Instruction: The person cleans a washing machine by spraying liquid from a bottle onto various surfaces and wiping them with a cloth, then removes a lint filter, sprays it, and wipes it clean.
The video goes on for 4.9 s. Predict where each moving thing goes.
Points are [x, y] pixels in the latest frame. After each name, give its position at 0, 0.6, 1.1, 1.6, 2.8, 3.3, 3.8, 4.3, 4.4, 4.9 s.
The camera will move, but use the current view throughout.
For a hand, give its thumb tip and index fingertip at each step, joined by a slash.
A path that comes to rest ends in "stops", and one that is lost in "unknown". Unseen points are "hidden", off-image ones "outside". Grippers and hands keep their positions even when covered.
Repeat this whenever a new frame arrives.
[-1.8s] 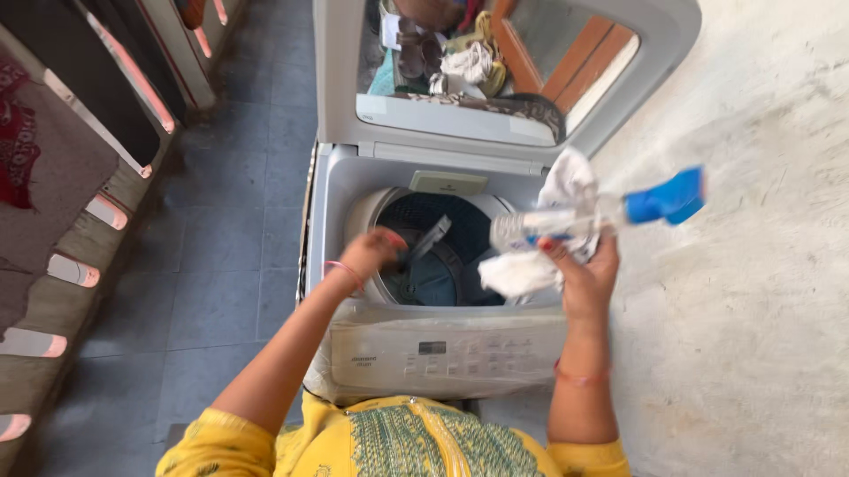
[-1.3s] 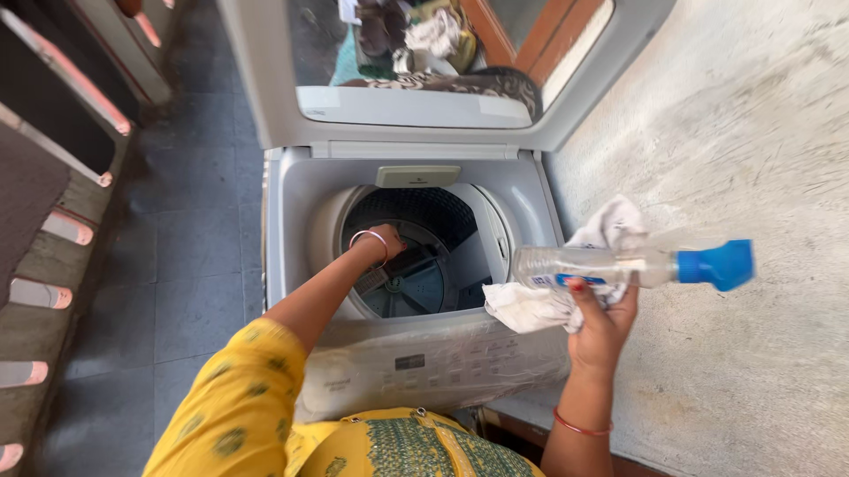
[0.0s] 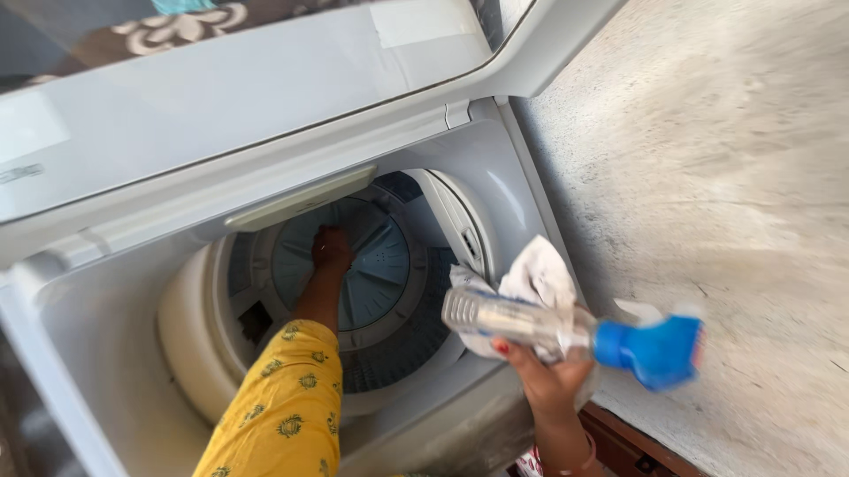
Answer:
grey plastic lint filter: hidden [340, 361] outside outside outside outside outside outside outside outside
clear spray bottle with blue nozzle: [564, 333] [555, 405] outside outside outside outside outside outside outside outside
white patterned cloth: [528, 298] [528, 408] outside outside outside stops
left hand: [349, 258]/[334, 239] [293, 440]/[262, 359] outside outside outside outside outside outside outside outside
right hand: [512, 342]/[543, 310] [498, 421]/[552, 385] outside outside outside outside outside outside outside outside

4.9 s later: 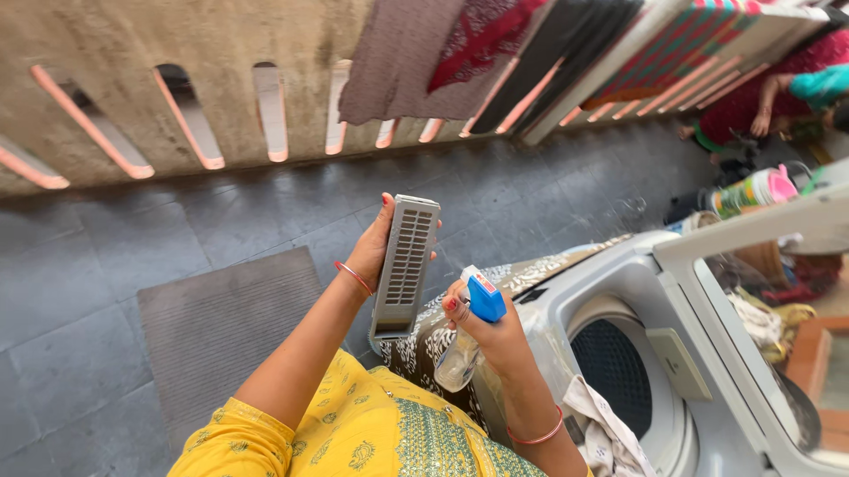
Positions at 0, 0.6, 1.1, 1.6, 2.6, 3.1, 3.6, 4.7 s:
grey plastic lint filter: [405, 266] [424, 241] [419, 236] [427, 244] [443, 273] [456, 287] [460, 263] [444, 250]
clear spray bottle with blue nozzle: [468, 334] [493, 376] [497, 383] [500, 372] [508, 345] [493, 373] [512, 358] [494, 358]
left hand: [381, 196]/[429, 210] [372, 177]/[443, 193] [363, 178]/[429, 188] [377, 181]/[445, 196] [419, 196]/[471, 222] [456, 220]/[461, 241] [421, 196]/[473, 211] [379, 180]/[447, 194]
right hand: [450, 302]/[449, 305] [461, 347]/[471, 352] [457, 362]/[473, 371] [459, 345]/[476, 355] [488, 301]/[486, 312] [480, 340]/[475, 342] [490, 325]/[487, 320] [460, 321]/[468, 329]

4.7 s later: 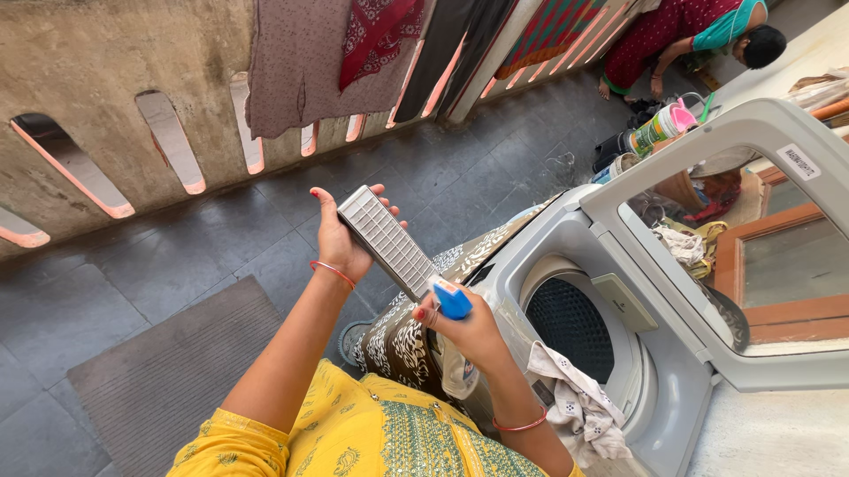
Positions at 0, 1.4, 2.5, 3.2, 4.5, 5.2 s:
grey plastic lint filter: [389, 245] [386, 244] [432, 252] [455, 245] [448, 267] [412, 249]
clear spray bottle with blue nozzle: [455, 338] [490, 371] [529, 427] stops
white patterned cloth: [580, 405] [580, 405] [580, 405] [602, 309] [456, 249] [455, 303]
left hand: [306, 191]/[379, 190] [304, 204]/[366, 194] [367, 203]/[423, 206] [394, 184]/[443, 201] [410, 180]/[460, 208] [378, 180]/[415, 199]
right hand: [418, 311]/[428, 316] [469, 334]/[473, 342] [508, 457]/[534, 393] [640, 317]/[649, 282] [460, 262]/[448, 244] [462, 313]/[445, 301]

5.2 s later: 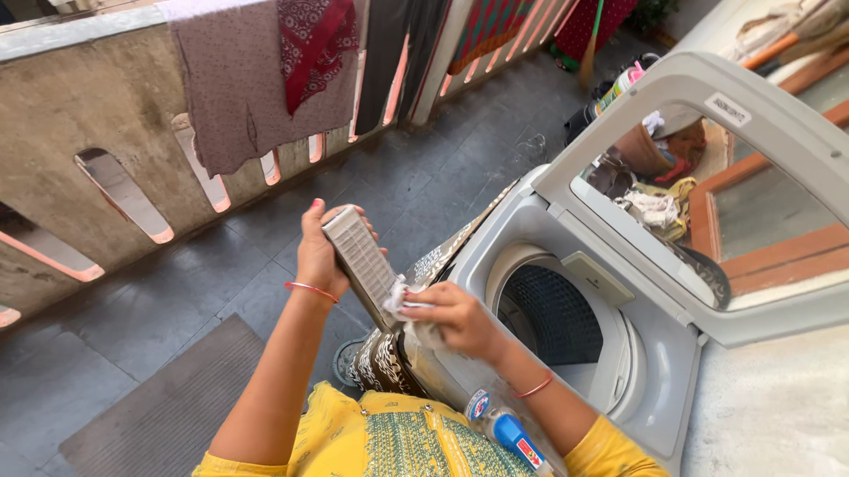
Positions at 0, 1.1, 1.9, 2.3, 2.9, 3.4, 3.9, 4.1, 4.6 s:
grey plastic lint filter: [365, 265] [381, 262] [391, 252] [416, 288] [422, 292] [402, 294] [361, 268] [391, 278] [368, 253]
white patterned cloth: [414, 313] [423, 300] [432, 289] [427, 243] [433, 251] [451, 262] [420, 346] [435, 246] [416, 318]
left hand: [317, 202]/[360, 214] [325, 195]/[372, 208] [345, 179]/[396, 199] [398, 243]/[436, 230] [423, 251]/[422, 249] [396, 213]/[406, 224] [338, 189]/[349, 208] [381, 195]/[392, 206] [330, 173]/[345, 193]
right hand: [425, 320]/[404, 312] [443, 319]/[413, 307] [449, 316]/[414, 303] [438, 277]/[434, 248] [452, 282]/[430, 251] [469, 244]/[468, 215] [427, 336]/[407, 314] [453, 242]/[446, 209] [437, 337]/[409, 311]

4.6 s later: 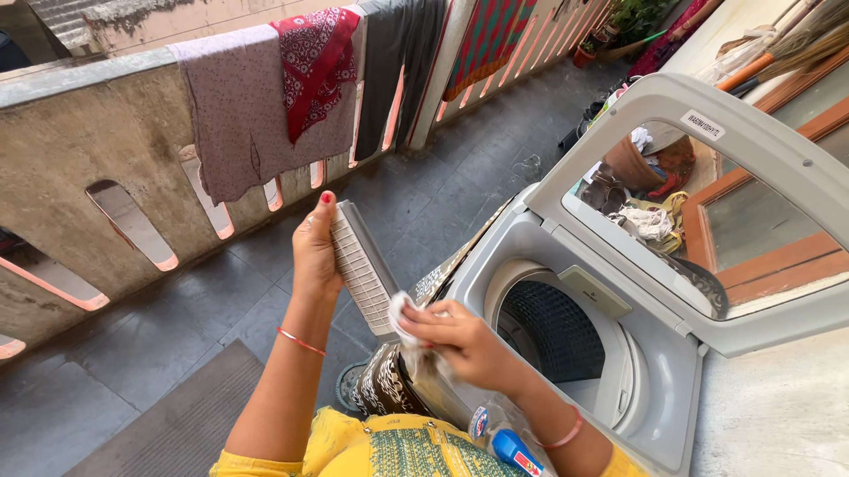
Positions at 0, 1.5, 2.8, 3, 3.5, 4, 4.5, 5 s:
grey plastic lint filter: [365, 270] [383, 260] [428, 297] [411, 294] [384, 274] [385, 291] [421, 299] [430, 314]
white patterned cloth: [413, 331] [438, 306] [433, 222] [412, 238] [453, 298] [439, 294] [417, 272] [427, 261]
left hand: [326, 195]/[342, 213] [344, 209]/[396, 224] [401, 236]/[427, 238] [371, 225]/[409, 223] [352, 212]/[389, 206] [369, 226]/[409, 233] [407, 241]/[420, 258] [432, 247]/[449, 263]
right hand: [433, 350]/[404, 324] [467, 292]/[452, 258] [451, 260]/[452, 223] [436, 299]/[425, 259] [490, 284]/[489, 264] [467, 280]/[462, 266] [439, 297]/[441, 286] [460, 245]/[454, 217]

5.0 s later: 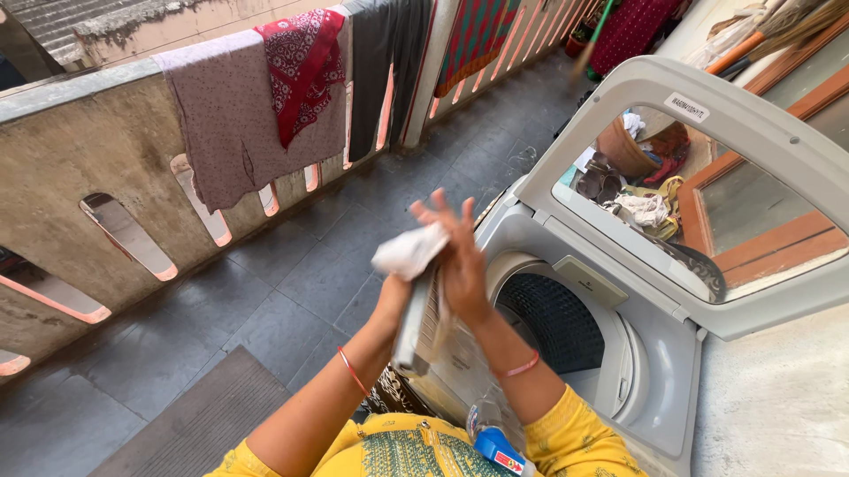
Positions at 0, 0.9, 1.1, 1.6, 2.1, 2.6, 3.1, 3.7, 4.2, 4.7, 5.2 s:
grey plastic lint filter: [419, 311] [414, 314] [427, 314] [363, 277] [381, 276] [386, 281] [382, 274] [381, 276] [389, 305] [392, 343] [397, 364]
white patterned cloth: [414, 258] [396, 271] [439, 224] [424, 335] [429, 344] [432, 343] [428, 343] [446, 348] [491, 296] [517, 270] [442, 324]
left hand: [419, 244]/[439, 259] [399, 264]/[424, 261] [426, 266]/[443, 261] [342, 232]/[357, 235] [367, 239]/[376, 222] [383, 248]/[384, 223] [369, 237]/[380, 223] [362, 247]/[339, 204] [401, 298]/[418, 285] [403, 293]/[439, 313] [418, 322]/[437, 344]
right hand: [443, 241]/[434, 213] [423, 232]/[409, 232] [477, 194]/[470, 191] [385, 335]/[394, 305] [396, 332]/[403, 309] [400, 332]/[405, 304] [402, 333]/[405, 304] [434, 325]/[436, 306] [503, 234]/[496, 240] [609, 230]/[576, 235] [430, 356]/[405, 337]

